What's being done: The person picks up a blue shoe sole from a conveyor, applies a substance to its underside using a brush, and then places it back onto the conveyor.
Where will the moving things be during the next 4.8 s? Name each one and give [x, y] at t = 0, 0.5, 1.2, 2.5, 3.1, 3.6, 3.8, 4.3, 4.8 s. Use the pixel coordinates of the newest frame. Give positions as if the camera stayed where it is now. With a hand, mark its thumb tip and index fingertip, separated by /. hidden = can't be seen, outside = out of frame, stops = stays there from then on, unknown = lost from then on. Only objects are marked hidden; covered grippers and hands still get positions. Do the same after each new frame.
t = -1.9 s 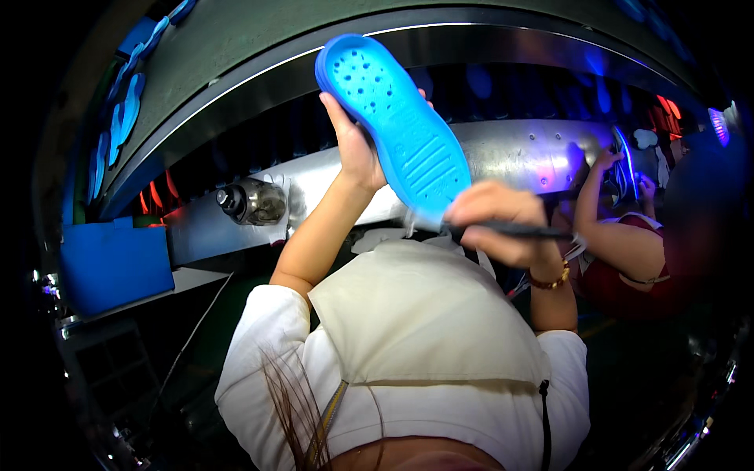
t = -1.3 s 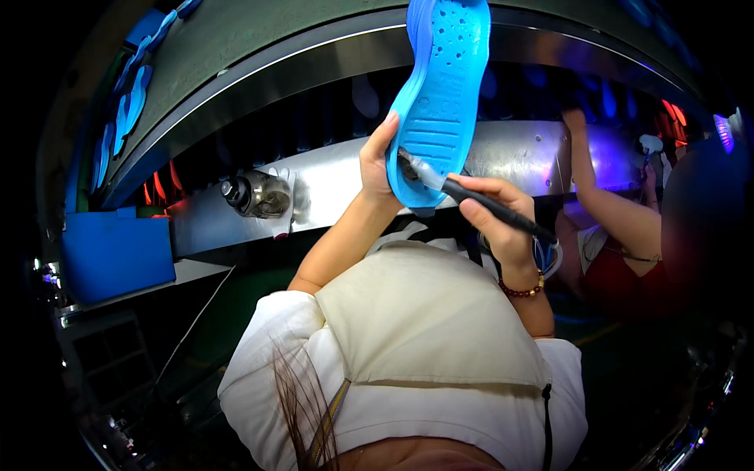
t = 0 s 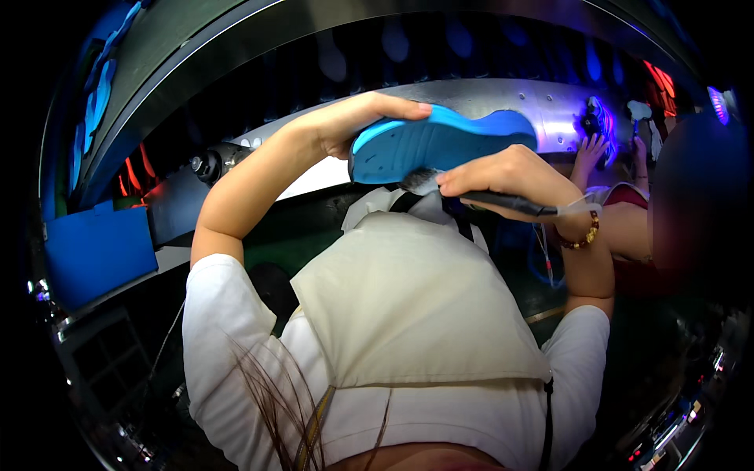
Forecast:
blue shoe sole: [438, 141] [445, 124] [374, 120] [372, 156] outside outside stops
black-handled glue brush with tube: [483, 195] [506, 164] [554, 190] [475, 165] [498, 166] [509, 157] [513, 153] [497, 144] [483, 124]
left hand: [434, 109]/[423, 126] [421, 93]/[449, 112] [326, 120]/[375, 116] [321, 155]/[368, 152] [220, 12]/outside outside outside outside [319, 14]/outside
right hand: [468, 200]/[453, 189] [498, 172]/[483, 151] [560, 174]/[545, 158] [476, 150]/[465, 105] [491, 151]/[525, 121] [504, 139]/[532, 124] [508, 136]/[537, 122] [485, 125]/[521, 111] [471, 109]/[509, 92]

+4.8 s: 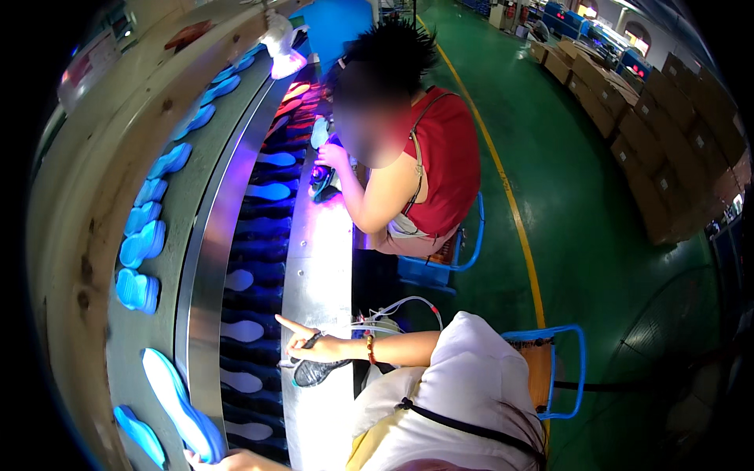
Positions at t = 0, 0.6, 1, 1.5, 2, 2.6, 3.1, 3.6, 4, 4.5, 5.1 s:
blue shoe sole: [183, 406] [270, 421] [288, 411] [272, 428] [290, 418] [288, 428] [261, 438] [245, 450] [237, 414] [276, 413] [277, 423]
black-handled glue brush with tube: [306, 345] [305, 388] [303, 380] [277, 378] [248, 390] [258, 401] [290, 425] [317, 417] [301, 423] [296, 412] [283, 385]
left hand: [202, 432]/[184, 427] [268, 434]/[276, 412] [282, 414]/[288, 401] [243, 455]/[252, 408] [264, 448]/[264, 402] [257, 451]/[266, 405] [244, 468]/[242, 417] outside/[216, 432] [243, 456]/[245, 415] [252, 437]/[270, 413] [244, 450]/[268, 431]
right hand: [292, 354]/[280, 315] [299, 385]/[259, 372] [320, 400]/[278, 410] [281, 389]/[265, 384] [245, 400]/[240, 398] [260, 413]/[250, 412] [301, 433]/[288, 437] [329, 423]/[310, 429] [309, 431]/[294, 431] [307, 417]/[292, 425] [298, 391]/[281, 397]

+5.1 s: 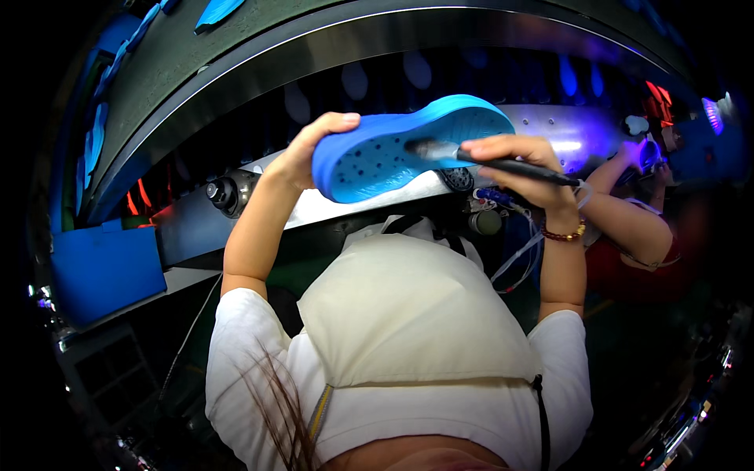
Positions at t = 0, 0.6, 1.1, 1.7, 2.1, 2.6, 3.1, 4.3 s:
blue shoe sole: [410, 150] [393, 128] [366, 110] [400, 79] [400, 65] [451, 139] [422, 151] outside
black-handled glue brush with tube: [492, 162] [459, 164] [474, 193] [460, 181] [469, 153] [489, 197] [514, 180] [514, 177]
left hand: [351, 112]/[380, 133] [338, 89]/[411, 85] [288, 83]/[374, 56] [348, 79]/[399, 69] [340, 64]/[389, 51] [414, 96]/[429, 121] [403, 128]/[402, 133] outside
right hand: [485, 182]/[474, 161] [435, 159]/[434, 148] [448, 205]/[441, 189] [443, 188]/[438, 169] [456, 162]/[449, 143] [473, 210]/[458, 198] [502, 189]/[487, 173] [513, 169]/[503, 158]

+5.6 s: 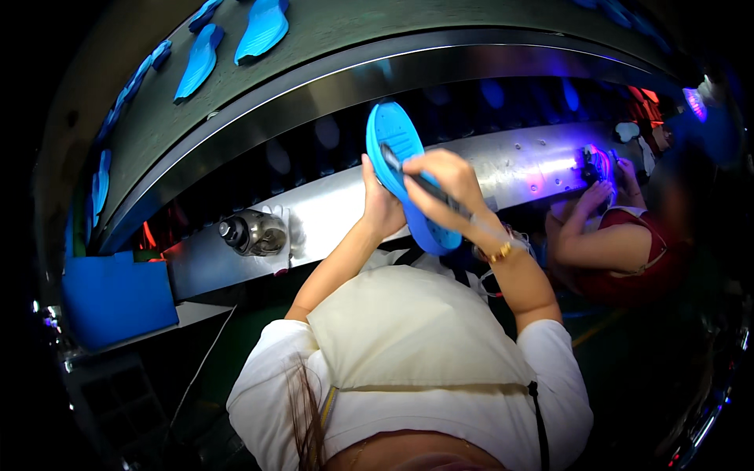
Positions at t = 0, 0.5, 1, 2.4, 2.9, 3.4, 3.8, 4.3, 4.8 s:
blue shoe sole: [409, 177] [413, 185] [373, 147] [444, 197] [419, 194] [408, 178] [392, 175] [389, 145] [408, 131]
black-handled glue brush with tube: [436, 192] [458, 208] [462, 212] [488, 234] [492, 217] [467, 207] [471, 249] [483, 216] [464, 242]
left hand: [360, 156]/[418, 151] [355, 153]/[426, 148] [303, 147]/[390, 116] [414, 162]/[431, 184] [364, 151]/[388, 173] [353, 139]/[425, 137] [331, 141]/[407, 124] [311, 118]/[386, 96] [358, 136]/[402, 123]
right hand: [419, 183]/[416, 171] [442, 206]/[431, 192] [454, 223]/[445, 205] [479, 246]/[465, 232] [488, 225]/[479, 209] [450, 214]/[446, 199] [448, 248]/[443, 233] [476, 225]/[468, 207] [454, 241]/[446, 221]

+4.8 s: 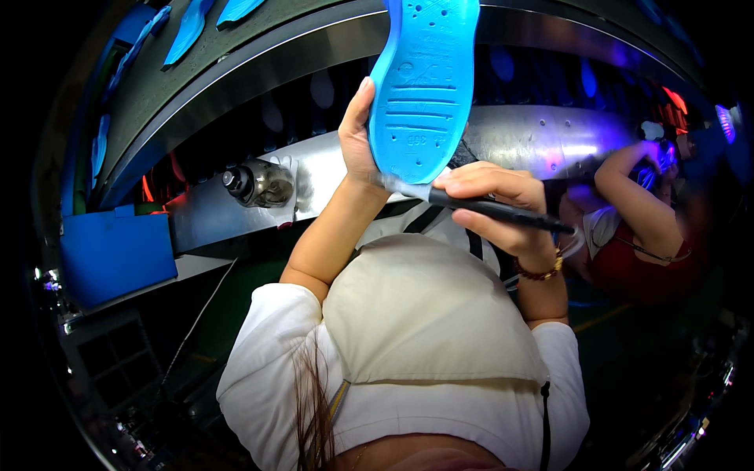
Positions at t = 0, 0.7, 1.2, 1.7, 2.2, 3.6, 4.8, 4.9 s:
blue shoe sole: [424, 80] [472, 142] [461, 196] [467, 154] [439, 63] hidden outside outside
blue shoe sole: hidden hidden hidden hidden hidden outside [457, 153] [448, 150]
black-handled glue brush with tube: [477, 205] [486, 208] [526, 214] [515, 160] [545, 183] [538, 174] [514, 112] [477, 130]
left hand: [368, 81]/[419, 71] [420, 97]/[448, 118] [435, 144]/[431, 160] [414, 125]/[444, 134] [340, 64]/[400, 63] outside [404, 115]/[476, 126] [394, 115]/[456, 115]
right hand: [466, 203]/[459, 180] [473, 215]/[463, 201] [505, 229]/[492, 220] [507, 160]/[495, 148] [543, 188]/[529, 175] [539, 171]/[529, 162] [494, 112]/[491, 99] [465, 129]/[463, 116]

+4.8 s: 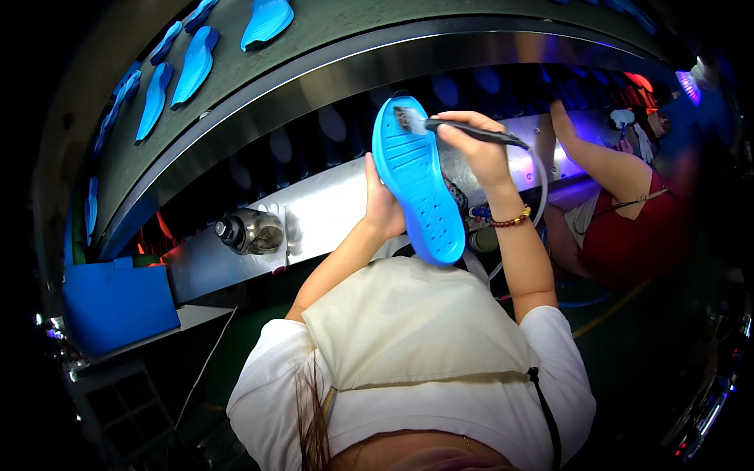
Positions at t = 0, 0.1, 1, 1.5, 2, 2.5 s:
blue shoe sole: [417, 179] [411, 178] [376, 156] [350, 127] [413, 107] [430, 170]
black-handled glue brush with tube: [462, 128] [429, 153] [454, 212] [457, 200] [450, 195] [469, 195]
left hand: [363, 152]/[431, 150] [356, 153]/[413, 144] [314, 140]/[398, 123] [282, 128]/[361, 91] [350, 130]/[397, 119] [383, 148]/[416, 164]
right hand: [443, 133]/[438, 122] [417, 155]/[414, 143] [436, 216]/[424, 203] [452, 206]/[444, 189] [441, 206]/[429, 187] [464, 217]/[449, 206]

